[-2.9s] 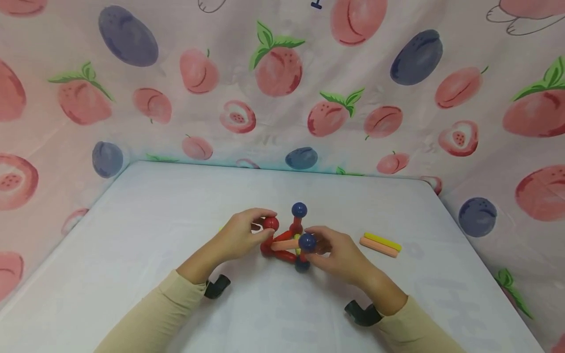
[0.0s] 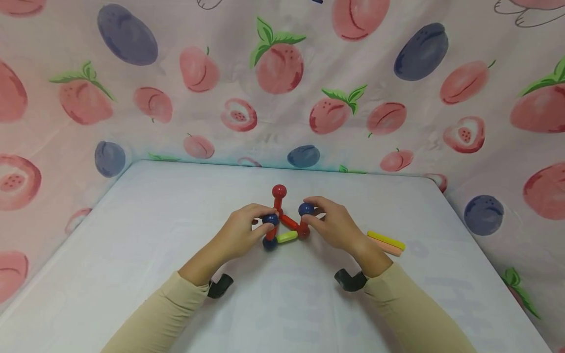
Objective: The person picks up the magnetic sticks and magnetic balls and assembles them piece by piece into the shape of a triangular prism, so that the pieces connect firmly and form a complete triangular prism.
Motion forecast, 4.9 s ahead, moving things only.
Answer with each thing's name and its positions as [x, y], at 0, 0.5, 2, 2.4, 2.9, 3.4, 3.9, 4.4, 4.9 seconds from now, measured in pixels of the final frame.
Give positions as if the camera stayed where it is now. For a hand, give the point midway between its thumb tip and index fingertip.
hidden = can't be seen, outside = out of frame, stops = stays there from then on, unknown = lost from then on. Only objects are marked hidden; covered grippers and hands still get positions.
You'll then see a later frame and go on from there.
long peach magnetic stick: [388, 248] [388, 248] [374, 244] [371, 249] [363, 250] [344, 238] [316, 234] [301, 232] [292, 229]
right hand: [304, 209] [307, 210] [377, 244] [368, 246] [359, 247] [343, 235] [316, 233] [302, 230] [293, 229]

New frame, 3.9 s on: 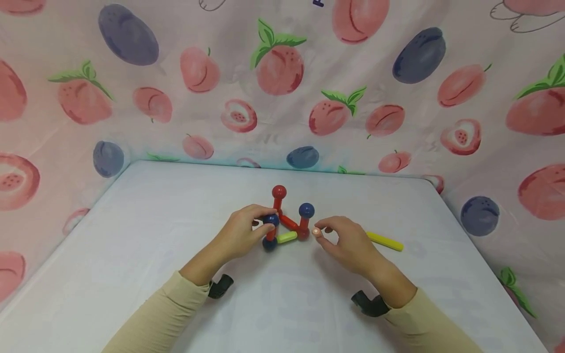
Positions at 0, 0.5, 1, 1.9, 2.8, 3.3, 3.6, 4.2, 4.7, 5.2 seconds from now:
long peach magnetic stick: [318, 233] [303, 232] [295, 228] [290, 222] [286, 223] [286, 225] [286, 228] stops
right hand: [316, 233] [302, 231] [293, 229] [288, 221] [283, 222] [283, 224] [283, 225] [283, 225] [288, 218] [305, 214]

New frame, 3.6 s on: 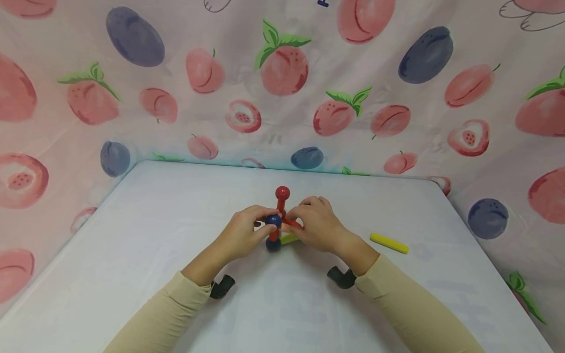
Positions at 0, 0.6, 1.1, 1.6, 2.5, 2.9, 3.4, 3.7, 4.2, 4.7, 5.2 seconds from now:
long peach magnetic stick: [290, 228] [289, 229] [290, 229] [292, 230] [283, 233] [277, 231] [279, 233] [281, 235] [278, 223] [275, 212] [276, 213]
left hand: [279, 220] [279, 220] [280, 221] [278, 219] [270, 212] [268, 207] [275, 211] [298, 235] [288, 230] [269, 214] [266, 213]
right hand: [286, 226] [286, 226] [292, 219] [308, 215] [297, 236] [290, 237] [307, 221] [304, 203] [303, 209] [299, 225] [304, 217]

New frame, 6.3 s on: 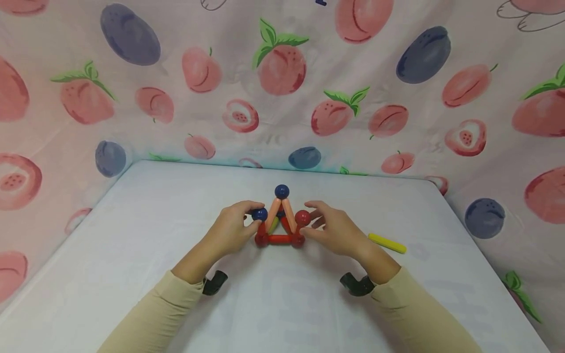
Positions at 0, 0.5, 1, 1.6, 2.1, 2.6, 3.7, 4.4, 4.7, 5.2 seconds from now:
long yellow magnetic stick: [388, 243] [388, 243] [388, 243] [370, 242] [355, 235] [331, 221] [283, 207] [284, 211] [284, 212] [272, 218]
right hand: [305, 218] [354, 229] [379, 237] [367, 242] [353, 233] [333, 216] [284, 208] [294, 213] stops

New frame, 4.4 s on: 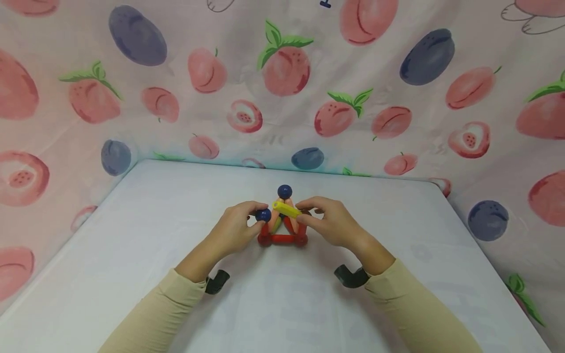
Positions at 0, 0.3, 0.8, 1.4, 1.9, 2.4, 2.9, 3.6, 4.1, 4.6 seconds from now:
long yellow magnetic stick: [288, 210] [288, 210] [276, 217] [282, 219] [287, 227] [288, 227] [287, 228] stops
right hand: [297, 213] [295, 214] [294, 215] [298, 217] [302, 216] [307, 214] [304, 216] [299, 220] [298, 223] [298, 225]

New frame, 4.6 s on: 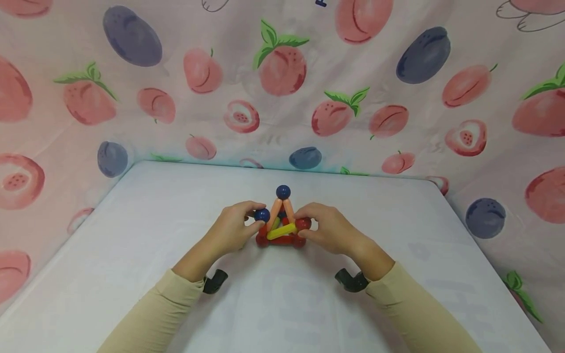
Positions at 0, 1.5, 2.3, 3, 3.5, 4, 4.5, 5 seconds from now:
left hand: [267, 215] [270, 220] [269, 221] [268, 221] [268, 220] [235, 242] [233, 247] [233, 254]

